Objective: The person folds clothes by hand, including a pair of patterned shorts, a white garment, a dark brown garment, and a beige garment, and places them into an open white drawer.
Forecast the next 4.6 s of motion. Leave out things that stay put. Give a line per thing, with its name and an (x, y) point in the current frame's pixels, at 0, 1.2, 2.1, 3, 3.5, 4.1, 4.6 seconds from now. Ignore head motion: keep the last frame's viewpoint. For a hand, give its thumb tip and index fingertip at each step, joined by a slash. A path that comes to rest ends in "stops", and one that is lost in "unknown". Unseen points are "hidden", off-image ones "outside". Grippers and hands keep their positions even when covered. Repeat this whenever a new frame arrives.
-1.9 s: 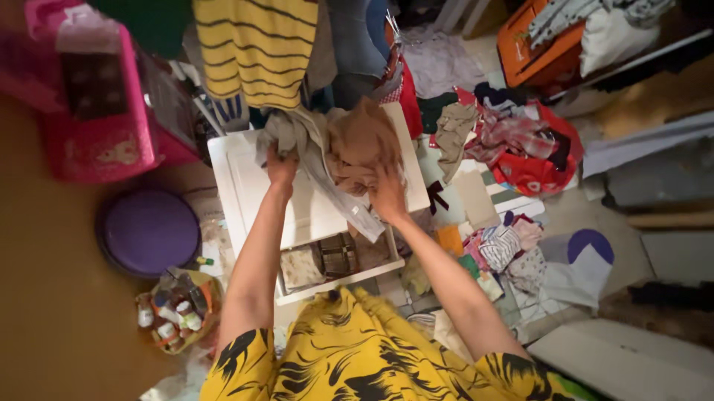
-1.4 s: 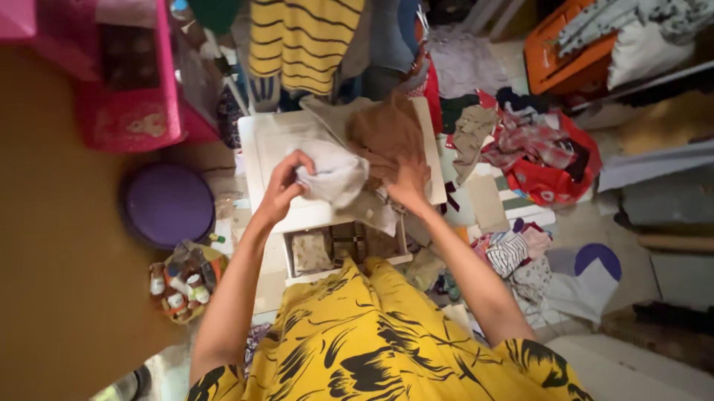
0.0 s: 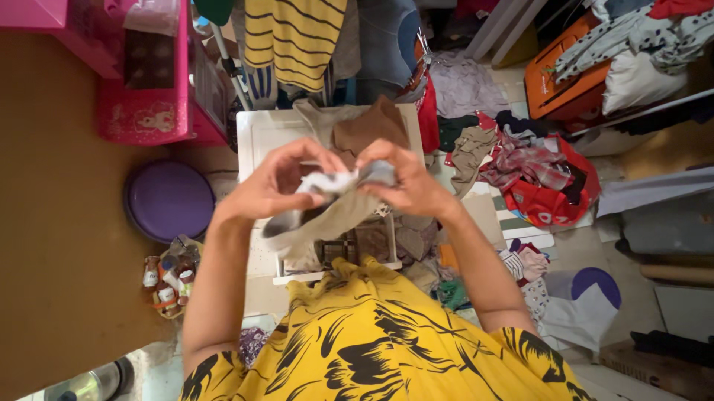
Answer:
light grey-white leggings: (332, 208) (373, 210) (361, 184) (402, 193) (407, 152) (422, 162) (433, 169)
left hand: (319, 203)/(331, 171) (313, 244)/(363, 213) (346, 206)/(356, 170) (416, 280)/(444, 256) (416, 189)/(423, 171) (417, 202)/(418, 185) (424, 198)/(419, 193)
right hand: (360, 190)/(359, 162) (432, 180)/(456, 168) (384, 174)/(375, 169) (355, 152)/(349, 142) (376, 138)/(372, 126) (367, 142)/(363, 131) (380, 139)/(376, 129)

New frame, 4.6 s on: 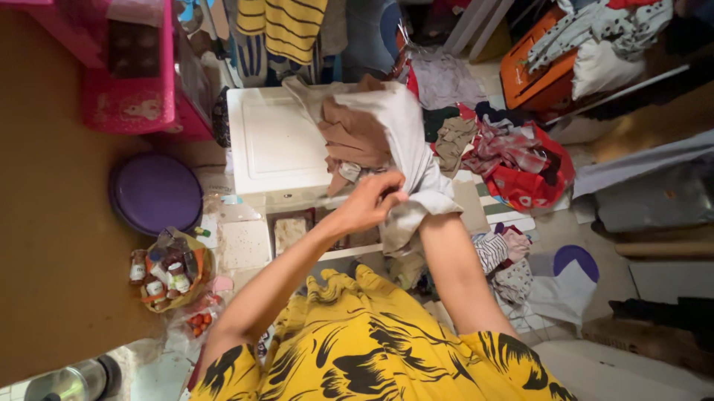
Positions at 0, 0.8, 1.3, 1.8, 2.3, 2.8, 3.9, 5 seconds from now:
light grey-white leggings: (413, 167) (404, 176) (416, 161) (397, 170) (354, 173) (314, 177) (320, 199) (392, 167)
left hand: (404, 198)/(399, 193) (388, 142)/(384, 132) (406, 197)/(404, 196) (379, 182)/(376, 171) (250, 146)/(248, 137) (315, 160)/(324, 128) (393, 196)/(396, 190) (387, 165)/(377, 156)
right hand: (359, 138)/(354, 127) (362, 141)/(356, 130) (362, 136)/(357, 124) (361, 135)/(356, 123) (498, 179)/(488, 163) (390, 170)/(386, 165) (345, 189)/(352, 177) (357, 136)/(362, 137)

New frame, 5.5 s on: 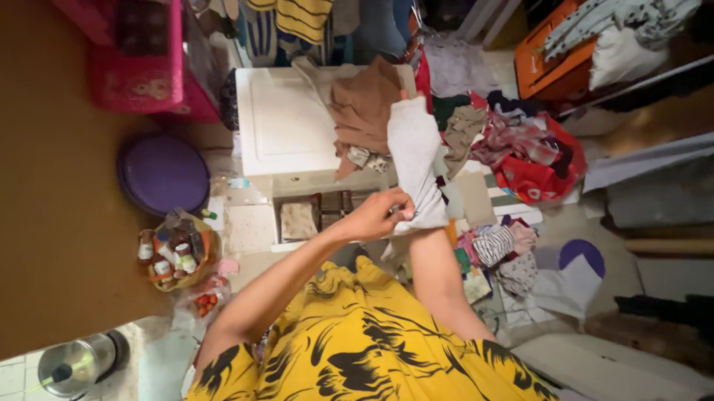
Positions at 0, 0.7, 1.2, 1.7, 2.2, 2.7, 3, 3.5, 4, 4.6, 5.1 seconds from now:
light grey-white leggings: (416, 167) (352, 185) (313, 173) (335, 186) (349, 173) (350, 170) (354, 197) (341, 183) (341, 160) (347, 168) (344, 170)
left hand: (405, 216)/(407, 212) (271, 91)/(261, 108) (340, 136)/(339, 136) (315, 173)/(300, 162) (307, 164)/(299, 164) (322, 170)/(318, 150) (323, 209)/(367, 177) (340, 163)/(341, 145) (327, 141)/(324, 128) (343, 144)/(333, 127) (343, 146)/(323, 133)
right hand: (385, 117)/(387, 125) (443, 228)/(440, 235) (424, 187)/(425, 183) (385, 166)/(387, 157) (405, 153)/(393, 129) (416, 131)/(413, 121) (385, 139)/(375, 124) (345, 154)/(350, 88) (352, 176)/(353, 153) (362, 191)/(367, 152) (385, 189)/(382, 169)

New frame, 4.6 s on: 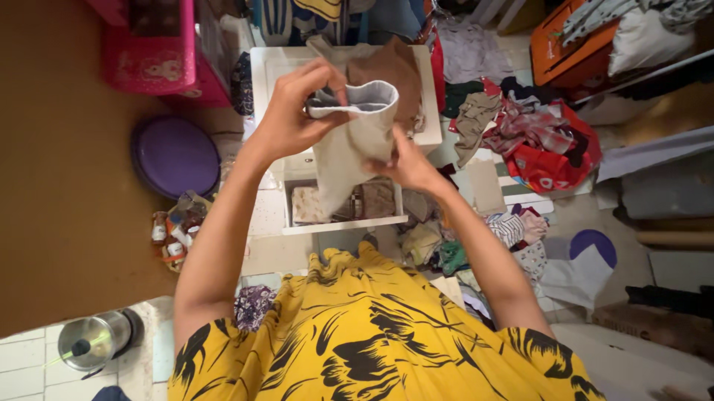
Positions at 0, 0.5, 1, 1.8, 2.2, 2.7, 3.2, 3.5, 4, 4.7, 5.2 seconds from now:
light grey-white leggings: (351, 145) (352, 145) (326, 130) (331, 131) (316, 103) (288, 130) (283, 136) (294, 137) (339, 123) (324, 130) (287, 130)
left hand: (348, 118)/(337, 99) (347, 119)/(327, 105) outside (241, 149)/(240, 155) (230, 159)/(238, 151) (242, 168)/(248, 158) (245, 165)/(247, 153) (246, 167)/(248, 153) (315, 163)/(300, 156) (320, 175)/(301, 163) (305, 166)/(326, 160)
right hand: (367, 170)/(372, 129) (390, 168)/(388, 148) (364, 208)/(342, 196) (448, 107)/(458, 105) (467, 76)/(489, 69) (345, 139)/(350, 127) (364, 136)/(367, 125) (378, 130)/(390, 121) (408, 118)/(415, 97) (358, 145)/(387, 109) (317, 191)/(318, 155)

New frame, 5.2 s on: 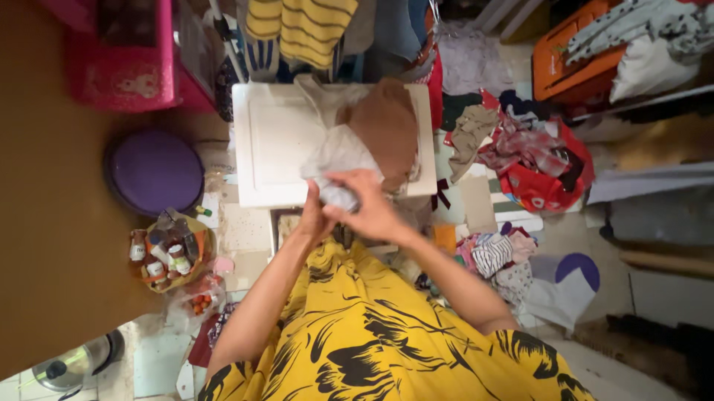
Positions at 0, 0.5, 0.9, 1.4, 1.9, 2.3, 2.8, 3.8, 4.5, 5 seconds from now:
light grey-white leggings: (340, 167) (354, 184) (354, 227) (352, 216) (362, 217) stops
brown garment: (384, 128) (384, 128) (384, 128) (384, 128) (384, 128) (396, 110) (421, 105) (357, 165) (367, 209) (367, 209)
beige patterned shirt: (378, 199) (378, 199) (378, 199) (378, 199) (378, 199) (378, 199) (414, 180) (274, 196) (334, 227) (496, 230)
left hand: (319, 182)/(338, 175) (327, 198)/(340, 201) (346, 245)/(346, 237) (341, 218)/(335, 193) (341, 223)/(341, 209) (374, 186)/(375, 173) (373, 142)/(363, 113) (238, 105)/(256, 97) (301, 193)/(287, 131) (438, 209)/(457, 188)
right hand: (333, 208)/(335, 173) (369, 193)/(366, 185) (357, 246)/(356, 246) (351, 226)/(361, 211) (360, 219)/(365, 211) (408, 151)/(415, 143) (483, 73)/(487, 66) (398, 116)/(410, 99) (371, 166)/(352, 155) (553, 143)/(537, 133)

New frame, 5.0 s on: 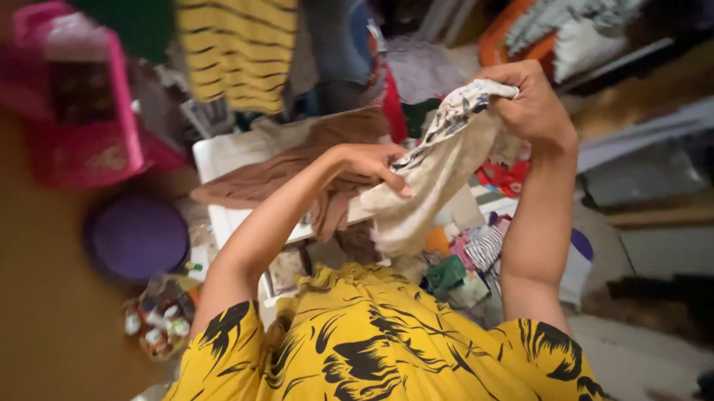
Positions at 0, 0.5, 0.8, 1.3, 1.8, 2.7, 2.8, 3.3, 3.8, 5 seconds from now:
beige patterned shirt: (435, 167) (406, 139) (315, 186) (310, 186) (310, 181) (322, 193) (320, 193) (315, 208) (310, 200) (285, 195)
left hand: (405, 188)/(420, 168) (329, 116)/(341, 92) (225, 185)/(220, 158) (255, 273)/(270, 255) (235, 240)/(236, 235) (245, 158)/(222, 145) (243, 153)/(229, 144) (234, 236)/(234, 232) (292, 219)/(272, 191) (247, 203)/(234, 197)
right hand: (491, 100)/(473, 94) (423, 203)/(428, 169) (298, 268)/(287, 243) (372, 229)/(364, 216) (394, 195)/(395, 184) (376, 147)/(371, 127) (378, 150)/(371, 130) (405, 185)/(399, 183) (368, 185)/(387, 180) (304, 203)/(296, 181)

